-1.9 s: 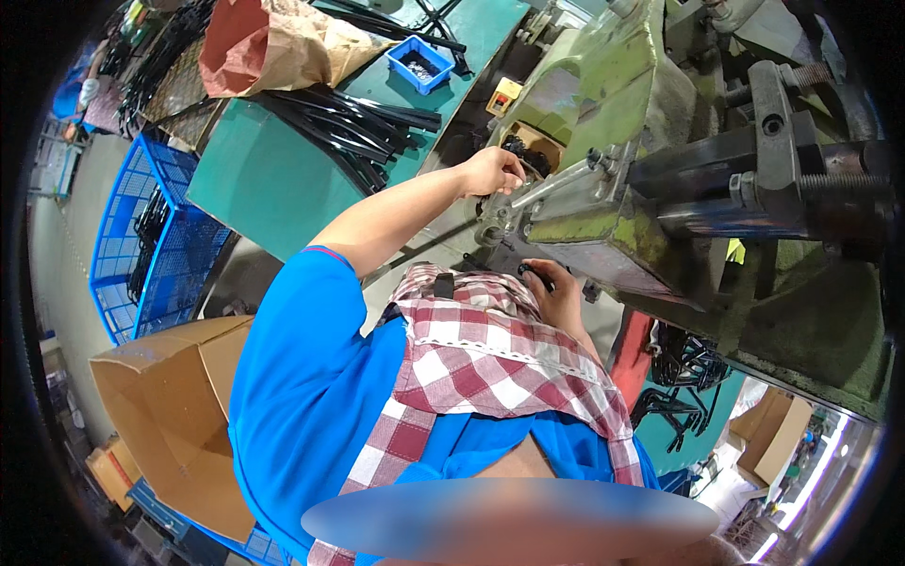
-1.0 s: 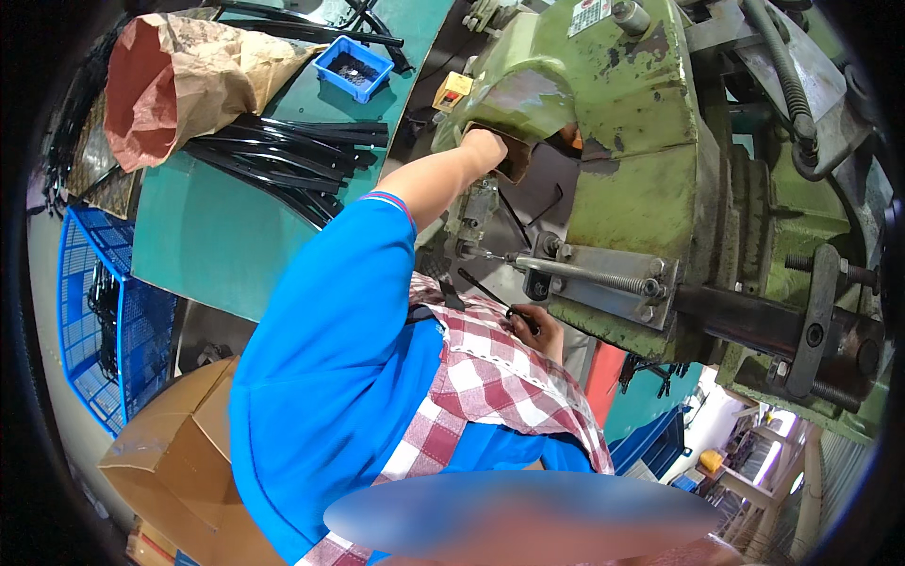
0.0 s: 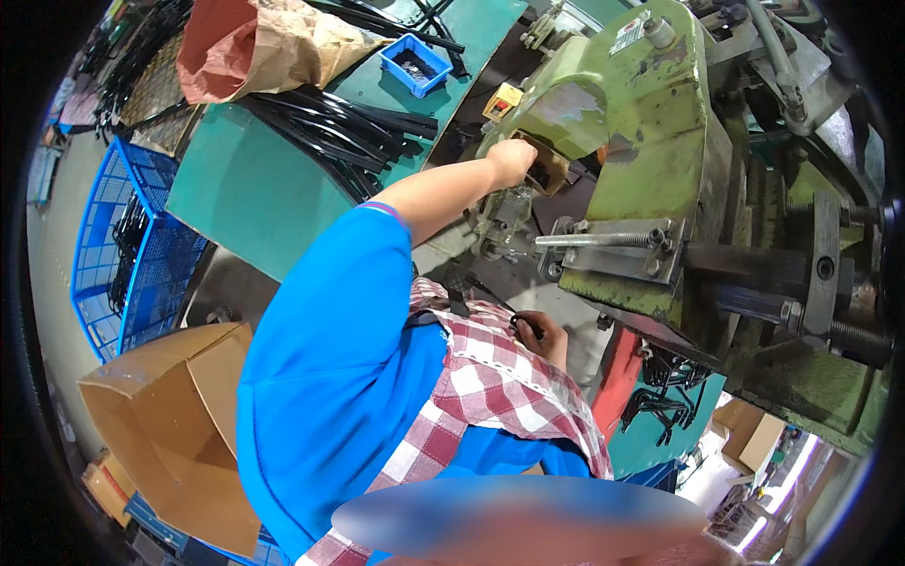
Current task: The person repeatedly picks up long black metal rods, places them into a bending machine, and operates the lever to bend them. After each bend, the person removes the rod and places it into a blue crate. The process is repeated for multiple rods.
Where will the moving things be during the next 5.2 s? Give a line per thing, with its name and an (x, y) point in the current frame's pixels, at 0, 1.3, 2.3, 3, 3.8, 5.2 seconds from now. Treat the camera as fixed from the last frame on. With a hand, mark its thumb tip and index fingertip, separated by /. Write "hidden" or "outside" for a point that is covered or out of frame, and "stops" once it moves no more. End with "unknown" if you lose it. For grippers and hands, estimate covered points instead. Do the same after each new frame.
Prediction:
bent black metal rod: (520, 318) (532, 321) (509, 291) (528, 241) (538, 243) (489, 235)
left hand: (521, 170)/(521, 168) (527, 165)/(525, 167) (531, 241)/(530, 234) (521, 229)/(515, 227) (527, 228)/(524, 228) (450, 243)/(456, 227)
right hand: (523, 322)/(522, 316) (529, 325)/(529, 318) (506, 296)/(509, 284) (524, 242)/(525, 233) (529, 238)/(530, 231) (524, 292)/(525, 265)

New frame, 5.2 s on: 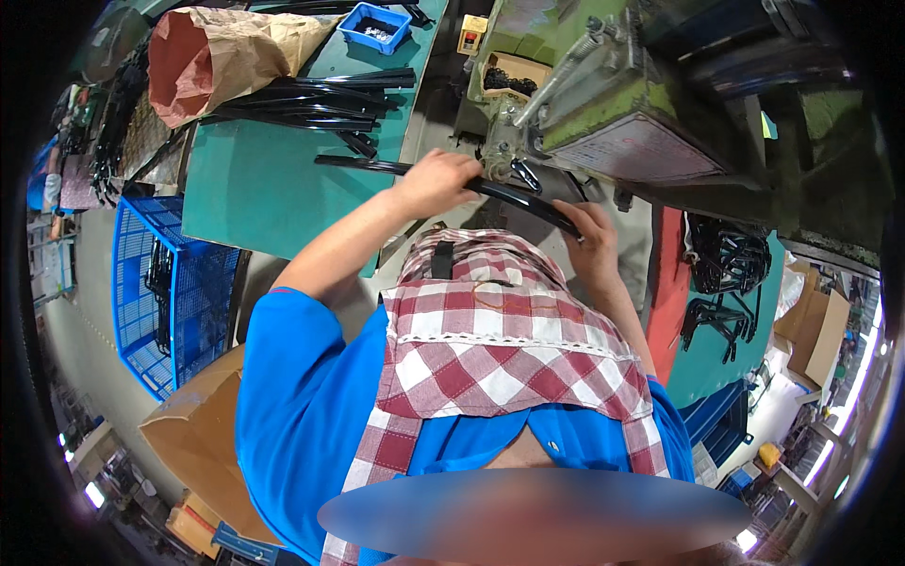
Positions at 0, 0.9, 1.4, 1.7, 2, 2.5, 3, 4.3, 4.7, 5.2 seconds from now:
long black metal bar: (481, 185) (516, 161) (531, 168) (545, 160) (544, 152) (539, 168) (536, 162) (491, 163) (488, 161) (498, 166)
left hand: (475, 198)/(478, 179) (498, 159)/(486, 151) (500, 154)/(498, 151) (521, 155)/(506, 142) (517, 151)/(508, 138) (511, 160)/(503, 154) (520, 162)/(504, 149) (527, 134)/(516, 125) (525, 87)/(524, 87) (538, 93)/(539, 94)
right hand: (564, 234)/(559, 204) (610, 214)/(618, 194) (607, 209)/(620, 195) (614, 202)/(621, 189) (611, 191)/(618, 183) (612, 206)/(616, 198) (611, 198)/(620, 190) (545, 195)/(556, 179) (546, 209)/(556, 193) (562, 223)/(571, 203)

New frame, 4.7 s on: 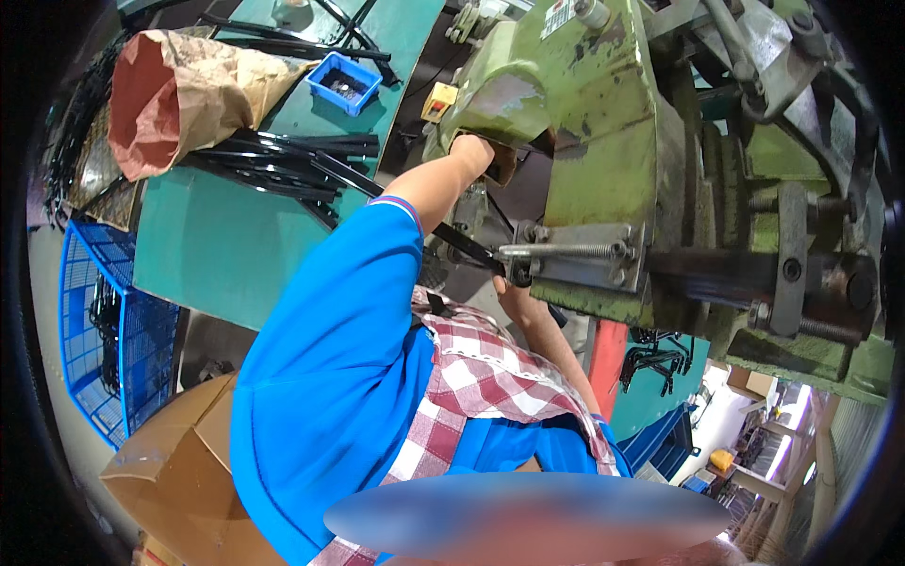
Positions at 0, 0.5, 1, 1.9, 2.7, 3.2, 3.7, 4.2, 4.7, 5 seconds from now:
long black metal bar: (444, 232) (452, 236) (481, 236) (472, 251) (430, 237) (362, 222) (360, 225) (359, 214) (346, 225) (362, 230)
left hand: (479, 160)/(477, 160) (492, 168)/(492, 169) (487, 216)/(493, 212) (507, 248)/(501, 236) (493, 246)/(482, 237) (491, 236)/(477, 232) (486, 236)/(473, 231) (493, 241)/(473, 229) (493, 240)/(477, 233) (493, 245)/(469, 238)
right hand: (496, 275)/(505, 261) (511, 288)/(518, 270) (514, 285)/(523, 274) (537, 284)/(543, 270) (503, 253)/(508, 234) (507, 240)/(517, 220) (500, 241)/(509, 218) (498, 240)/(512, 229) (492, 246)/(500, 236) (489, 248)/(494, 243)

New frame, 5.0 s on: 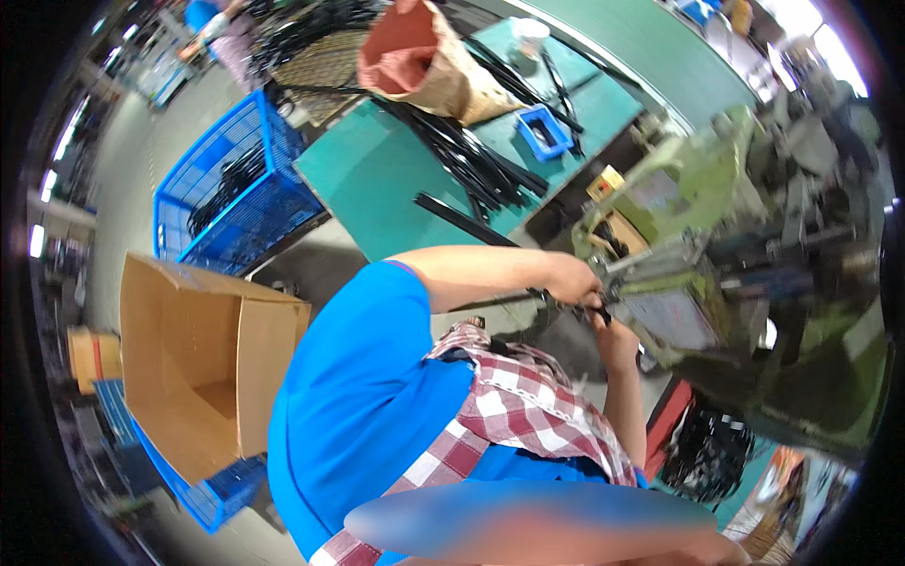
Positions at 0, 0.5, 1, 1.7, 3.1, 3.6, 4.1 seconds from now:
bent black metal rod: (591, 310) (591, 311) (587, 311) (583, 312) hidden (629, 351) (628, 399)
long black metal bar: (502, 242) (501, 245) (482, 242) (496, 248) (588, 312) (606, 331) (540, 348)
left hand: (598, 307)/(582, 295) (596, 305)/(583, 295) (594, 302)/(584, 295) (586, 311)/(573, 295) (574, 333)/(568, 309) (594, 347)/(588, 327) (605, 359)/(592, 351)
right hand: (592, 314)/(598, 315) (591, 314)/(607, 303) (590, 314)/(607, 300) (588, 318)/(604, 308) (597, 339)/(607, 348) (615, 393)/(638, 386) (610, 447)/(615, 439)

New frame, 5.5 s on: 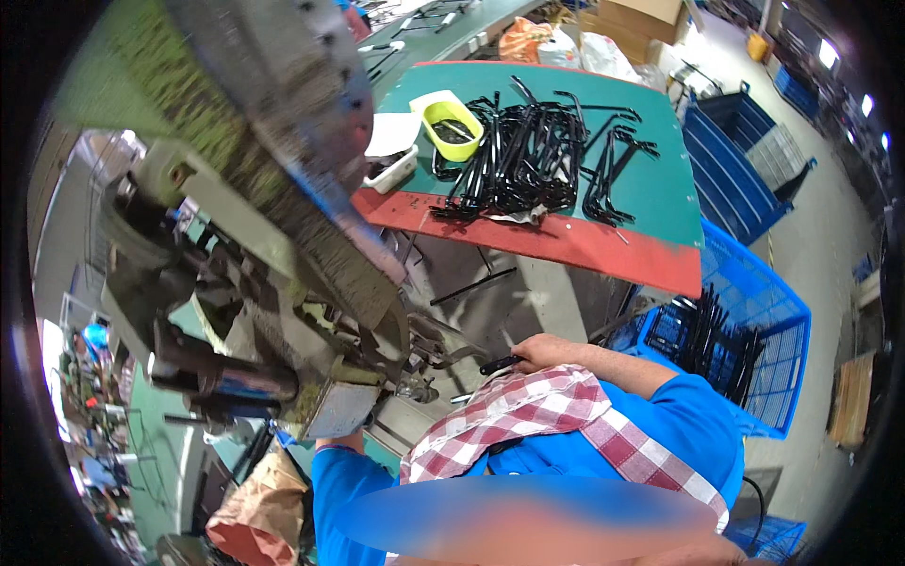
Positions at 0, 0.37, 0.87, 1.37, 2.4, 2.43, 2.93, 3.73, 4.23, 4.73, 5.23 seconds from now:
bent black metal rod: (499, 364) (509, 361) (507, 360) (509, 360) (495, 367) (495, 366) (494, 378) (470, 379) (412, 420) (365, 434) (383, 414)
long black metal bar: (474, 395) (481, 377) (512, 356) (555, 321) (513, 355) (513, 354) (495, 368) (475, 377) (423, 431) (408, 433) (419, 405)
left hand: (349, 366)/(347, 365) (348, 369)/(346, 368) (350, 372)/(349, 372) (350, 368)/(348, 368) (351, 360)/(350, 361) (352, 360)/(350, 361) (358, 353)/(357, 355) (379, 376)/(379, 378) (402, 393)/(396, 392) (405, 395)/(402, 394) (418, 373)/(418, 376)
right hand: (517, 371)/(521, 362) (519, 375)/(521, 366) (523, 380)/(526, 370) (529, 372)/(526, 365) (521, 376)/(519, 371) (520, 376)/(518, 371) (523, 385)/(520, 377) (510, 381)/(511, 370) (472, 387)/(472, 374) (433, 392)/(424, 380) (454, 355)/(447, 343)

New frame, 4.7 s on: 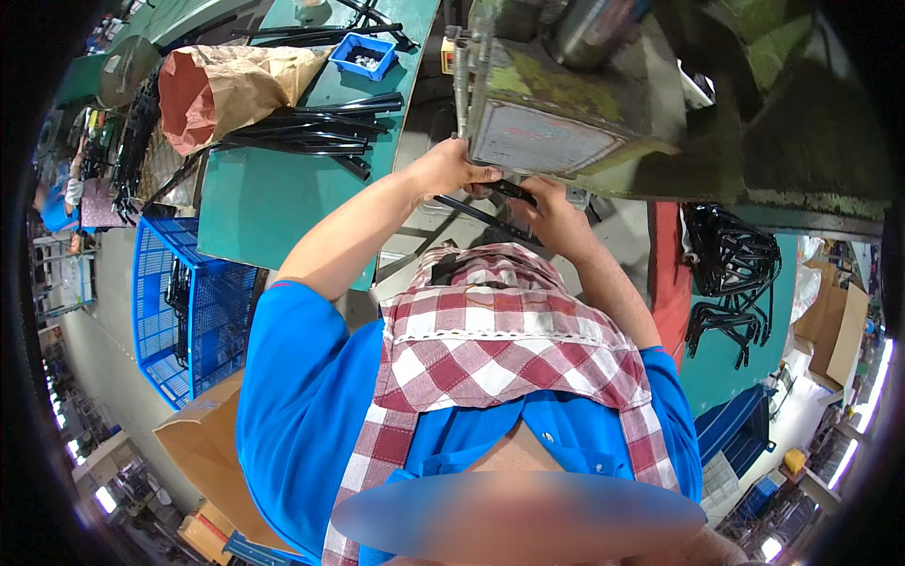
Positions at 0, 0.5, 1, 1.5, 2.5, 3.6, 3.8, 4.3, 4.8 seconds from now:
long black metal bar: (492, 222) (516, 211) stops
long black metal bar: hidden hidden (352, 117) (347, 139) (479, 191) (483, 168) (486, 170) (490, 181) (496, 178)
left hand: (499, 176)/(494, 169) (525, 179)/(520, 180) (366, 115)/(371, 108) (383, 149)/(388, 139) (476, 205)/(468, 190) (480, 179)/(471, 182) (483, 179)/(474, 174) (483, 181)/(483, 171) (487, 178)/(482, 168)
right hand: (513, 208)/(521, 189) (554, 212)/(562, 198) (563, 234)/(570, 220) (558, 224)/(564, 214) (625, 220)/(621, 211) (622, 210)/(612, 214) (632, 212)/(615, 215) (625, 217)/(631, 198) (614, 214)/(622, 195)

